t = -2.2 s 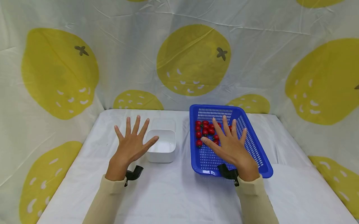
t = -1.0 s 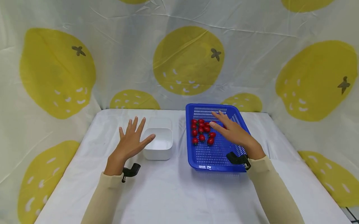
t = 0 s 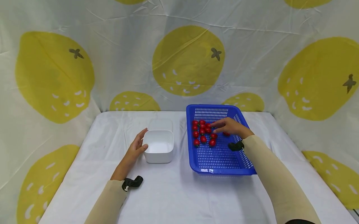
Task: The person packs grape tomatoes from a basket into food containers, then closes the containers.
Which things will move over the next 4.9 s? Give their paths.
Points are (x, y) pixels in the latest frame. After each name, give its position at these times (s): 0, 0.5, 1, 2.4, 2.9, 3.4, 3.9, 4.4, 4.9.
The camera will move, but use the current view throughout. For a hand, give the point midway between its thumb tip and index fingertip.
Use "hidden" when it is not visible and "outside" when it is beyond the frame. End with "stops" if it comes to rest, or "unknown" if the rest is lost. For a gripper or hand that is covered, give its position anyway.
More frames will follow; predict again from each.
red grape tomato: (214, 136) (214, 136) (213, 137) (212, 129) (207, 125) (200, 120) (190, 121) (178, 123) (172, 127)
right hand: (217, 129) (217, 134) (217, 136) (215, 129) (210, 123) (203, 120) (194, 121) (183, 122) (176, 126)

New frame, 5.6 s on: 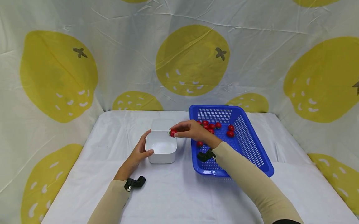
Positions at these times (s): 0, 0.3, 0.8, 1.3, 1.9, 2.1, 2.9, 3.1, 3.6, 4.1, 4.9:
red grape tomato: (173, 133) (172, 135) (172, 137) (171, 139) (170, 152) stops
right hand: (176, 132) (176, 135) (175, 137) (174, 139) (175, 140) (175, 141) (176, 135) (179, 134) (191, 131) (202, 130) (216, 134)

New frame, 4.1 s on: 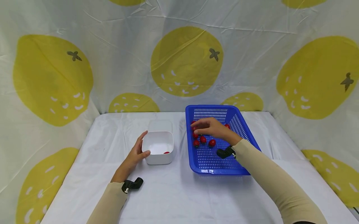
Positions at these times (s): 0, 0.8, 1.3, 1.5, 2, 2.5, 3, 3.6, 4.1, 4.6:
red grape tomato: (212, 143) (212, 143) (212, 143) (212, 143) (212, 143) (212, 143) (212, 143) (211, 138) (208, 135) (202, 131)
right hand: (197, 130) (212, 133) (213, 137) (213, 138) (215, 142) (214, 143) (214, 142) (214, 138) (211, 135) (205, 129)

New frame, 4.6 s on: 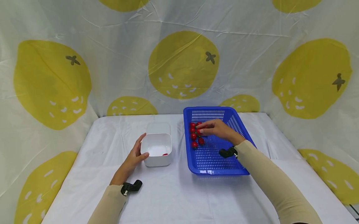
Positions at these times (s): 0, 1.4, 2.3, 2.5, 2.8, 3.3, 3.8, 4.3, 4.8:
red grape tomato: (199, 131) (178, 129) (167, 133) (167, 134) (167, 136) (166, 139) (167, 140) (158, 148) (158, 148)
right hand: (203, 130) (181, 129) (171, 133) (171, 133) (171, 134) (170, 138) stops

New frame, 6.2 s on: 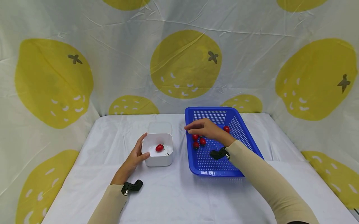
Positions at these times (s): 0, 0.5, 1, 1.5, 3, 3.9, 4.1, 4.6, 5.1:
red grape tomato: (203, 142) (203, 142) (203, 142) (203, 142) (203, 142) (202, 137) (202, 136) (200, 131) (194, 126)
right hand: (191, 131) (198, 131) (202, 131) (205, 134) (206, 144) (205, 138) (205, 136) (203, 131) (196, 127)

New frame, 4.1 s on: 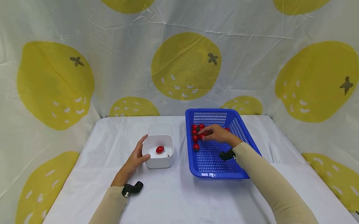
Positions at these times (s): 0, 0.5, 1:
red grape tomato: (202, 137) (200, 132) (194, 128)
right hand: (205, 138) (203, 132) (197, 128)

